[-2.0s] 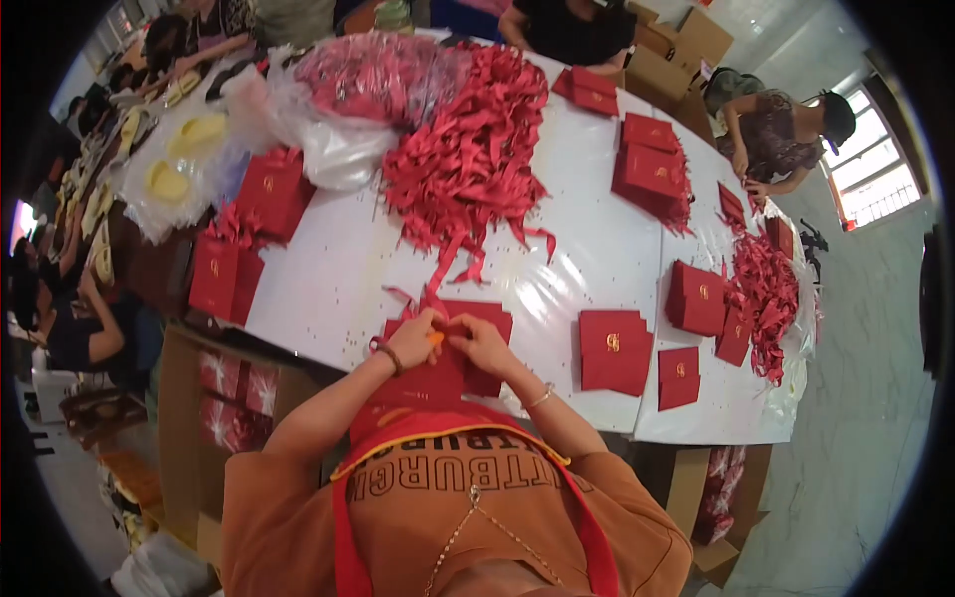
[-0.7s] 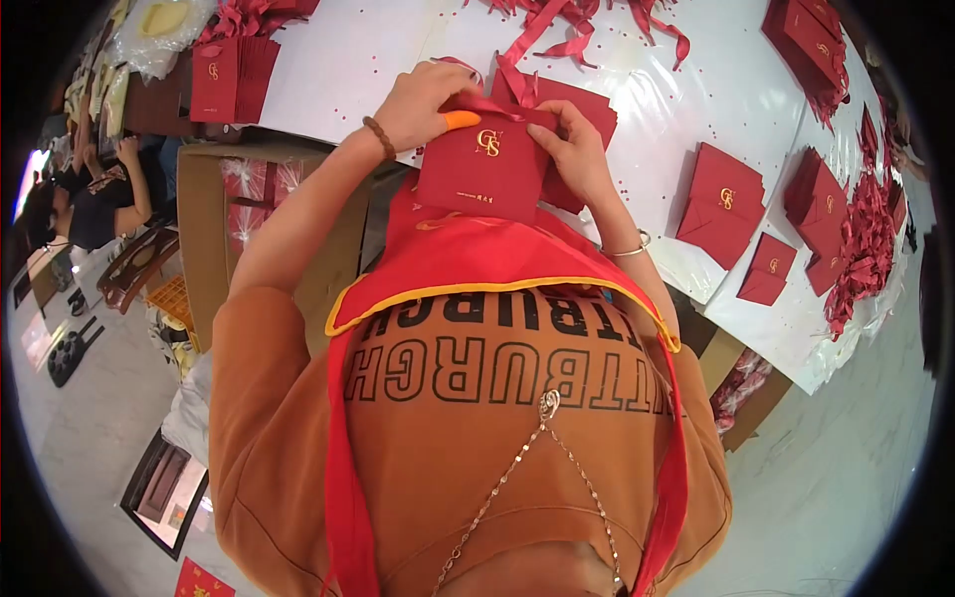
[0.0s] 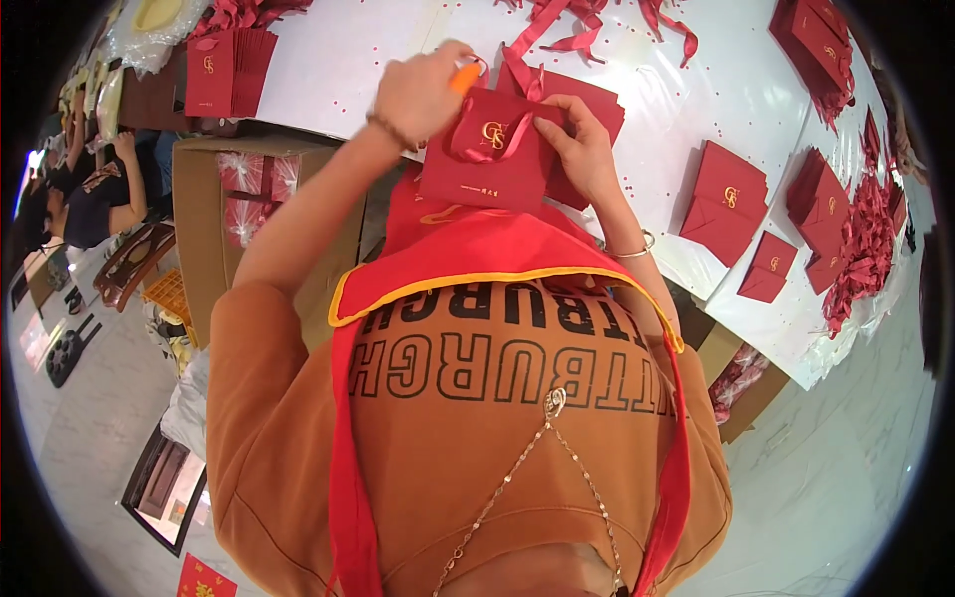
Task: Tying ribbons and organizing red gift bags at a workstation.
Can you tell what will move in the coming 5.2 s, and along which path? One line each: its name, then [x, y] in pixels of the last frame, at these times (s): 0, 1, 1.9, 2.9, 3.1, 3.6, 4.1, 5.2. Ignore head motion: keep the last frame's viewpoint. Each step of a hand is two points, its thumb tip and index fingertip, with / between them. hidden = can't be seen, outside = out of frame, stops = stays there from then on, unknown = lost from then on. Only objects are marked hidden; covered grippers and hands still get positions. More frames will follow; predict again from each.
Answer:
red gift bag with ribbon handles: [486, 154] [484, 148] [481, 118] [323, 73] stops
red gift bag with gold logo: [579, 127] [579, 127] [579, 127] [579, 127] [579, 127] [579, 127] [579, 127] [539, 163]
red satin ribbon: [531, 33] [531, 33] [531, 33] [531, 33] [554, 10] [477, 37] [481, 60] [445, 75]
left hand: [477, 84]/[475, 63] [524, 68]/[518, 74] [443, 93]/[434, 67] [415, 41]/[423, 19] [512, 41]/[529, 41] [427, 64]/[431, 68] [441, 82]/[430, 72] [503, 103]/[508, 98]
right hand: [540, 122]/[543, 108] [534, 117]/[542, 91] [527, 78]/[542, 65] [557, 116]/[562, 104] [549, 120]/[552, 111] [549, 118]/[553, 110] [546, 117]/[550, 105] [534, 119]/[552, 97]

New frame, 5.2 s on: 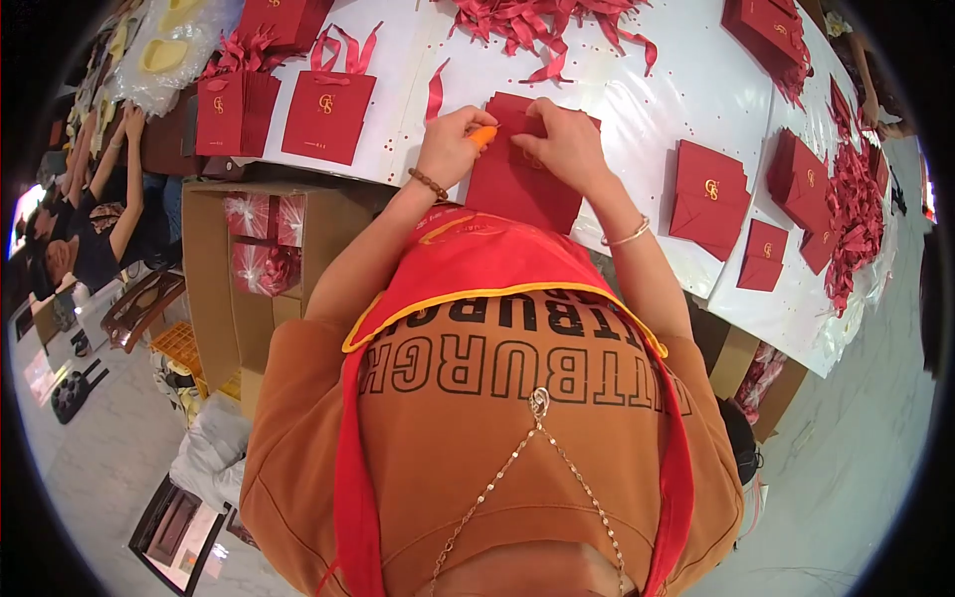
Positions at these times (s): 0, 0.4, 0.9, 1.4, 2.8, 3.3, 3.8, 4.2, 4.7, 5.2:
red gift bag with gold logo: [525, 170] [532, 171] [520, 174] [510, 175] [517, 179] [507, 179] stops
red satin ribbon: [436, 99] [437, 103] [434, 109] [451, 142] [479, 146] [467, 140] [454, 135] [452, 135] [449, 134] [478, 103]
left hand: [490, 129]/[495, 125] [504, 124]/[505, 116] [507, 130]/[507, 119] [487, 121]/[485, 124] [505, 109]/[498, 105] [506, 125]/[505, 118] [511, 143]/[509, 134] [513, 132]/[512, 127] [514, 135]/[513, 131] [519, 132]/[515, 116]
right hand: [519, 141]/[534, 120] [529, 132]/[523, 111] [521, 134]/[512, 117] [509, 142]/[510, 130] [530, 147]/[537, 125] [546, 154]/[553, 138] [538, 150]/[539, 135] [536, 146]/[538, 131] stops

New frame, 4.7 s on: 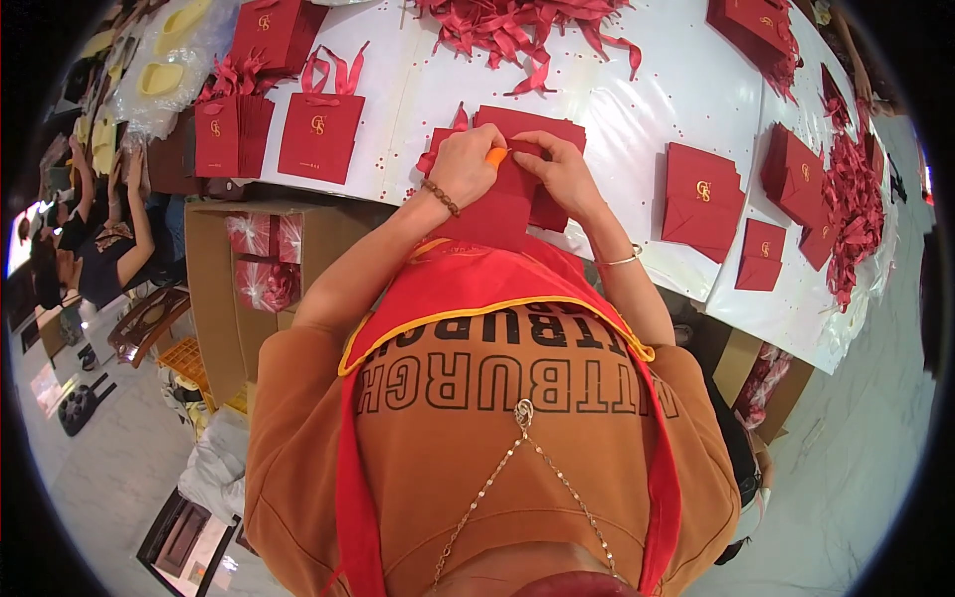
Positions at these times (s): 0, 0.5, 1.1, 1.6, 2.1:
red satin ribbon: [433, 152] [460, 120] [444, 183] [450, 183] [458, 187]

